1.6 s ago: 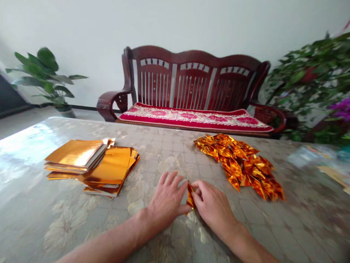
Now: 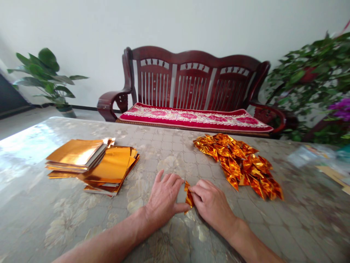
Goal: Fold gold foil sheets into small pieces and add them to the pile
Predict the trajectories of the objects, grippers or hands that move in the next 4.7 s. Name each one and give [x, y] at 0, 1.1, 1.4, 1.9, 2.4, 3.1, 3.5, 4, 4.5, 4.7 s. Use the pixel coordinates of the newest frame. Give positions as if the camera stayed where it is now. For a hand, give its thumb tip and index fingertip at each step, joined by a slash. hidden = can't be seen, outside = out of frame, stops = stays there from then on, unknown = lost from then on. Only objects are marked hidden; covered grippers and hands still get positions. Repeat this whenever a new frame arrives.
left hand: [189, 206]/[186, 184] [189, 206]/[190, 189] [189, 206]/[188, 192] [190, 205]/[187, 193] [189, 210]/[186, 198] stops
right hand: [195, 191]/[189, 195] [195, 191]/[193, 198] [194, 191]/[190, 197] [196, 186]/[188, 187] [192, 183]/[183, 183] [192, 185]/[185, 186] [190, 185]/[185, 187] [194, 185]/[184, 184] [196, 188]/[188, 189] [199, 192]/[193, 194]

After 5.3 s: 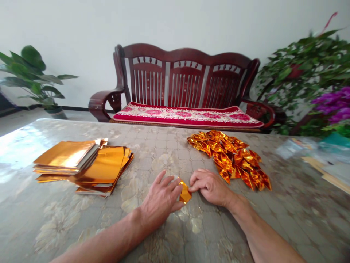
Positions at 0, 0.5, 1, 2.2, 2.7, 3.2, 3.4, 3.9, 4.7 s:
folded gold foil sheet: [184, 192] [182, 192] [177, 189] [180, 197] [178, 196] [181, 197] [181, 197] [181, 196] [179, 184]
left hand: [183, 203]/[183, 190] [182, 203]/[184, 189] [174, 191]/[169, 180] [175, 200]/[169, 195] [173, 187]/[168, 191] [172, 197]/[172, 200] [172, 201]/[174, 202] [177, 201]/[175, 204] [179, 199]/[181, 188]
right hand: [198, 185]/[188, 194] [185, 193]/[188, 191] [184, 186]/[181, 190] [190, 190]/[177, 178] [184, 189]/[183, 189] [185, 189]/[186, 192] [186, 191]/[187, 196] [185, 192]/[190, 190] [182, 192]/[177, 181]

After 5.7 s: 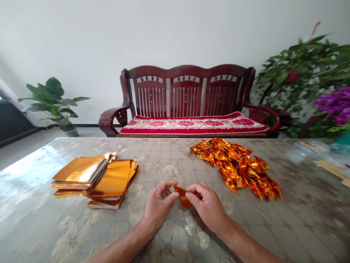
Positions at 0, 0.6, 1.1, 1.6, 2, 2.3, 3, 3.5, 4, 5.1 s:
folded gold foil sheet: [183, 197] [184, 198] [185, 199] [185, 202] [185, 201] [184, 195] [181, 187] [182, 192] [181, 195] [183, 197]
left hand: [179, 192]/[177, 185] [185, 192]/[177, 198] [178, 191]/[178, 189] [179, 193]/[177, 197] [181, 196]/[181, 201] [175, 187]/[176, 195] [168, 181]/[169, 188] [179, 189]/[180, 186] [178, 189]/[180, 196] [181, 191]/[182, 195]
right hand: [188, 192]/[186, 196] [185, 191]/[180, 191] [186, 191]/[180, 192] [185, 192]/[179, 193] [186, 193]/[181, 196] [186, 192]/[184, 182] [191, 184]/[188, 182] [188, 187]/[185, 186] [188, 188]/[184, 189] [186, 188]/[188, 195]

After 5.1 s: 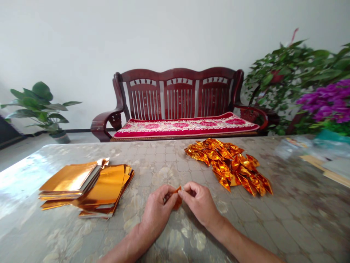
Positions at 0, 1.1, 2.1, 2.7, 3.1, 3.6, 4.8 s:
folded gold foil sheet: [178, 199] [174, 205] [177, 209] [184, 212] [181, 182] [185, 190] [177, 193]
left hand: [176, 193]/[178, 198] [174, 192]/[177, 197] [175, 194]/[174, 206] [178, 197]/[179, 196] [170, 189]/[168, 194] [178, 195]/[176, 198] [171, 193]/[176, 193]
right hand: [180, 190]/[183, 197] [182, 195]/[172, 193] [179, 192]/[182, 201] [177, 195]/[175, 204] [188, 188]/[187, 179] [181, 188]/[183, 191] [180, 194]/[177, 194]

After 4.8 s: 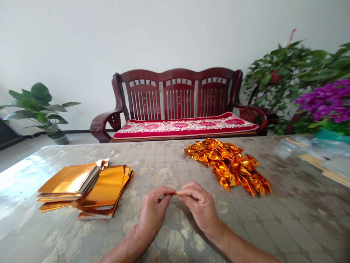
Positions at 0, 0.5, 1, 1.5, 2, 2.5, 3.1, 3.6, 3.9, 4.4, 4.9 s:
folded gold foil sheet: [177, 194] [176, 195] [177, 197] [176, 195] [176, 194] [171, 187] [172, 184] [171, 188] [170, 191] [172, 195] [172, 195]
left hand: [171, 194]/[176, 194] [168, 194]/[175, 193] [173, 195]/[178, 197] [174, 195]/[178, 196] [173, 193]/[176, 195] [164, 187]/[164, 177] [163, 187]/[160, 187] [164, 187]/[164, 183] [165, 190]/[169, 183] [164, 192]/[165, 186] [165, 191]/[160, 191]
right hand: [180, 194]/[176, 195] [181, 197]/[175, 196] [182, 195]/[176, 197] [182, 189]/[182, 189] [181, 195]/[176, 195] [183, 183]/[181, 184] [182, 182]/[181, 182] [177, 189]/[177, 188] [179, 192]/[178, 192] [182, 196]/[181, 200] [182, 198]/[180, 201]

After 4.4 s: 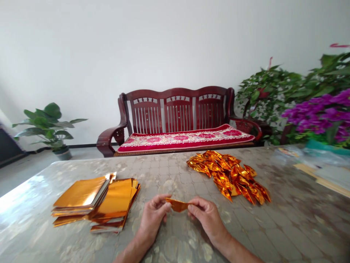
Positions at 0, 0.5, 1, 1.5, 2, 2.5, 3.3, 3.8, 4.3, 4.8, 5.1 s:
left hand: [171, 202]/[171, 197] [172, 201]/[167, 202] [171, 203]/[171, 199] [171, 201]/[173, 204] [172, 205]/[177, 209] [173, 207]/[178, 208] [176, 208]/[177, 213] [175, 209]/[180, 213] stops

